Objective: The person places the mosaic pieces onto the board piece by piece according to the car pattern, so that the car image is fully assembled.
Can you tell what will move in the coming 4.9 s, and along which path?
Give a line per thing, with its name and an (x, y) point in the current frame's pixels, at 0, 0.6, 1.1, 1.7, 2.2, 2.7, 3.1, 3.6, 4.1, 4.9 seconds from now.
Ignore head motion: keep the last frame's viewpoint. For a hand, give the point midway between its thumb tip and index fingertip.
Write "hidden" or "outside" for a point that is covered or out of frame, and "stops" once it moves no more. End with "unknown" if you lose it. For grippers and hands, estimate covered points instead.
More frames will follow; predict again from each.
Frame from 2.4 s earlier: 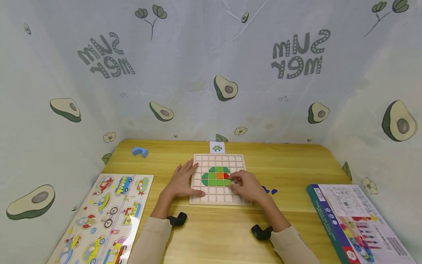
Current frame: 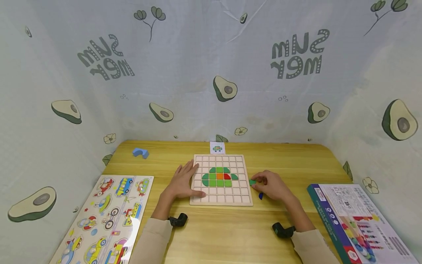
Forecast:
dark green quarter-circle tile: (253, 183) (254, 182) (249, 181) (240, 183) (236, 183) stops
right hand: (261, 185) (261, 183) (256, 182) (247, 185) (245, 185) (245, 184) (248, 183) (264, 187) (269, 195) (268, 195)

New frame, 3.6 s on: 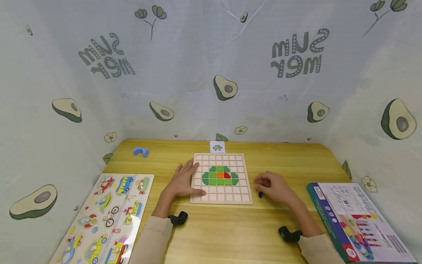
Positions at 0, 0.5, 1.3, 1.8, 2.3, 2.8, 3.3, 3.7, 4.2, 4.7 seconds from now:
blue semicircle tile: (260, 194) (260, 194) (259, 192) (247, 184) (226, 183) (214, 187) stops
right hand: (263, 186) (269, 194) (267, 194) (256, 187) (234, 186) (222, 190) (220, 190) (220, 190) (237, 184) (259, 183)

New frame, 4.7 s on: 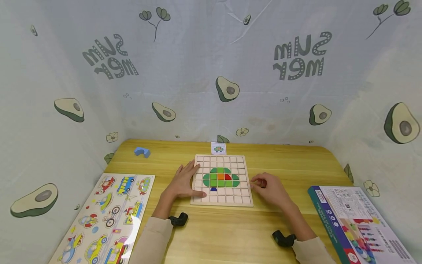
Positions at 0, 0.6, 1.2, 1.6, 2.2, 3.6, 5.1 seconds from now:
blue semicircle tile: hidden hidden (270, 191) (271, 191) (249, 185) (214, 192) (214, 193)
right hand: (260, 185) (270, 191) (276, 194) (278, 194) (258, 188) (221, 194) (261, 186)

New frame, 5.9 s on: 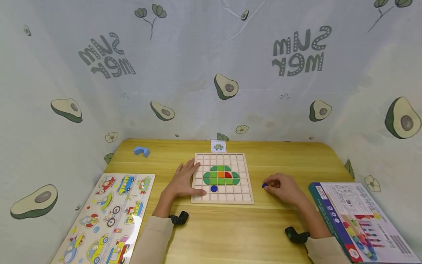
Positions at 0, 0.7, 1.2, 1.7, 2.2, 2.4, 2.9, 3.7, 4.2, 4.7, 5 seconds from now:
blue semicircle tile: (265, 186) (254, 181) (235, 183) (230, 187) stops
blue semicircle tile: (276, 190) (276, 190) (276, 190) (276, 190) (276, 190) (276, 190) (276, 190) (276, 191) (277, 191) (272, 185) (269, 183)
right hand: (273, 187) (262, 184) (243, 187) (238, 190) (238, 190) (237, 190) (243, 187) (275, 186) (286, 194) (280, 189) (278, 187)

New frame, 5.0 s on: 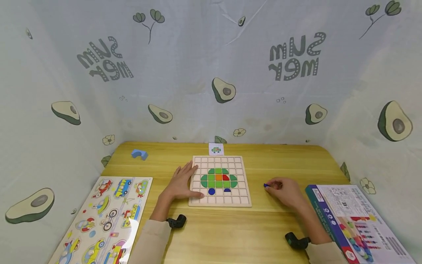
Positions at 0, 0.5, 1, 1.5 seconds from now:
blue semicircle tile: (266, 186) (251, 183) (231, 190) (227, 192)
right hand: (275, 189) (259, 186) (239, 194) (236, 195)

